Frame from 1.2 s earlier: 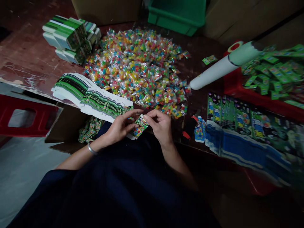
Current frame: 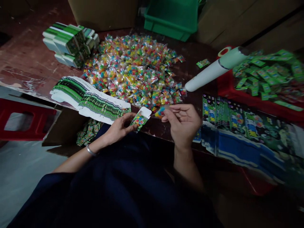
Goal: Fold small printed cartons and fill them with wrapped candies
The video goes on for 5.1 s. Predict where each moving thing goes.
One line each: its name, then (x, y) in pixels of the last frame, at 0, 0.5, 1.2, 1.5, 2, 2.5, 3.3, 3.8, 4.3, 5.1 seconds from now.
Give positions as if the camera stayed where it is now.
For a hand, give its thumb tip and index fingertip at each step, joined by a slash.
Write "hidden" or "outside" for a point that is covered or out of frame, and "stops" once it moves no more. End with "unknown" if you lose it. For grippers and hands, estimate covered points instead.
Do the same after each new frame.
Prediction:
small green printed carton: (140, 120) (140, 120) (138, 125) (136, 124) (132, 126) hidden hidden hidden hidden hidden
small green printed carton: hidden hidden hidden hidden hidden (127, 117) (129, 122) (133, 117) (136, 122) (132, 123)
left hand: (139, 126)/(139, 119) (140, 125)/(137, 114) (140, 127)/(132, 114) (138, 127)/(132, 113) (134, 127)/(134, 117) (89, 120)/(92, 111) (131, 127)/(136, 116) (135, 121)/(132, 119) (135, 124)/(134, 111) (133, 124)/(128, 114)
right hand: (164, 109)/(169, 108) (145, 115)/(145, 114) (142, 117)/(144, 115) (139, 114)/(141, 115) (139, 117)/(137, 122) (128, 130)/(126, 123) (129, 133)/(131, 113) (134, 123)/(136, 121) (138, 119)/(140, 112) (135, 118)/(138, 116)

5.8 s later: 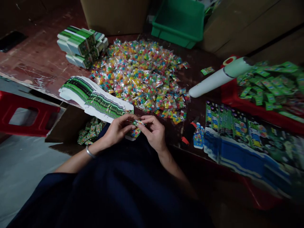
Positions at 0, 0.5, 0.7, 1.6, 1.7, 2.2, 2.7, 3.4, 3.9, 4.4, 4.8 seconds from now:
small green printed carton: (135, 130) (135, 123) (138, 124) (142, 122) (141, 122) (139, 126) (140, 126) hidden hidden hidden hidden
small green printed carton: hidden hidden hidden hidden hidden hidden hidden (128, 118) (130, 118) (131, 128) (137, 119)
left hand: (137, 126)/(137, 121) (133, 128)/(132, 117) (136, 130)/(135, 122) (141, 126)/(139, 112) (140, 125)/(139, 115) (140, 126)/(135, 115) (138, 127)/(139, 114) (96, 123)/(99, 114) (126, 112)/(126, 119) (134, 136)/(139, 125) (139, 122)/(136, 121)
right hand: (138, 124)/(140, 123) (170, 117)/(169, 113) (171, 112)/(170, 112) (149, 118)/(149, 113) (147, 120)/(147, 114) (146, 119)/(148, 117) (143, 117)/(146, 119) (129, 132)/(126, 119) (138, 127)/(133, 127) (133, 133)/(134, 123) (138, 125)/(140, 121)

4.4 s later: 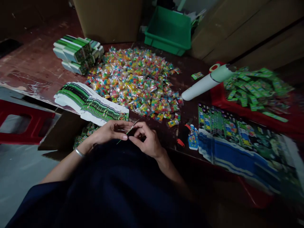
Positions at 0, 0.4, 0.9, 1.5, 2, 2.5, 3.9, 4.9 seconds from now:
small green printed carton: (127, 132) (133, 122) (135, 125) (132, 131) (133, 132) (133, 135) (140, 127) (137, 131)
left hand: (130, 140)/(136, 128) (135, 126)/(132, 125) (135, 127)/(133, 113) (134, 130)/(128, 121) (134, 132)/(134, 120) (134, 135)/(139, 123) (139, 130)/(139, 128) (138, 133)/(137, 124)
right hand: (129, 136)/(131, 127) (134, 128)/(136, 125) (138, 123)/(141, 115) (140, 122)/(141, 119) (138, 120)/(140, 124) (137, 124)/(140, 127) (157, 116)/(158, 116) (141, 125)/(140, 124)

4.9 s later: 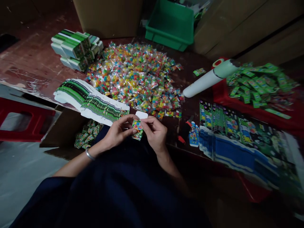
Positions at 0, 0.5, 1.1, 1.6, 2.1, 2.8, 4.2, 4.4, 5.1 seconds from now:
small green printed carton: (138, 128) (135, 125) (132, 128) hidden hidden hidden hidden hidden hidden
small green printed carton: hidden hidden hidden (124, 118) (126, 116) (123, 110) (143, 119) (144, 124) (135, 127)
small green printed carton: hidden hidden hidden hidden (128, 118) (143, 113) (135, 111) stops
left hand: (139, 130)/(138, 121) (135, 128)/(132, 116) (132, 128)/(133, 119) (104, 117)/(108, 113) (124, 111)/(127, 116) (124, 113)/(126, 105) (139, 124)/(136, 110) (141, 129)/(142, 113) (135, 127)/(135, 116)
right hand: (142, 122)/(141, 121) (138, 119)/(141, 119) (138, 120)/(137, 124) (125, 131)/(123, 124) (134, 128)/(130, 129) (147, 127)/(144, 128) (144, 120)/(147, 117) (144, 121)/(148, 115) (138, 120)/(141, 120)

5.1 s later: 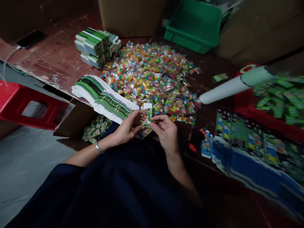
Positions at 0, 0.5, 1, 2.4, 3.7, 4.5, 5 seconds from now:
small green printed carton: (145, 128) (146, 131) (146, 135) (150, 130) hidden hidden hidden
small green printed carton: (148, 111) (148, 111) (148, 111) (148, 111) (147, 116) (148, 123) (146, 128)
left hand: (146, 128)/(147, 117) (147, 129)/(152, 121) (148, 128)/(141, 120) (154, 135)/(152, 124) (111, 121)/(115, 112) (149, 127)/(146, 122) (151, 133)/(151, 130)
right hand: (151, 122)/(153, 122) (152, 124)/(151, 127) (171, 122)/(172, 119) (156, 125)/(153, 124) (147, 121)/(154, 116) (149, 125)/(153, 120) (150, 129)/(156, 128)

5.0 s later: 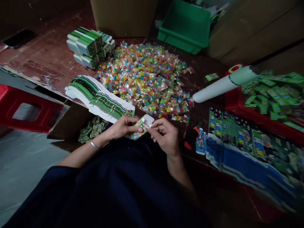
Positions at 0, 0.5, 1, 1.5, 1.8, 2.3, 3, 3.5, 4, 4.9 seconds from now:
small green printed carton: (141, 127) (143, 121) (140, 132) (141, 130) (143, 131) (142, 135) (145, 122) (150, 126) (150, 126) (144, 128)
left hand: (146, 132)/(146, 129) (144, 123)/(139, 109) (146, 130)/(145, 123) (145, 128)/(140, 120) (144, 129)/(145, 119) (143, 131)/(137, 126) (143, 128)/(146, 121) (143, 129)/(146, 125) (148, 132)/(147, 129) (144, 127)/(139, 119)
right hand: (145, 128)/(151, 127) (147, 120)/(150, 114) (147, 123)/(147, 126) (145, 121)/(147, 122) (150, 120)/(149, 125) (160, 119)/(157, 117) (180, 118)/(178, 114) (156, 119)/(156, 119) (150, 120)/(149, 118) (149, 120)/(151, 121)

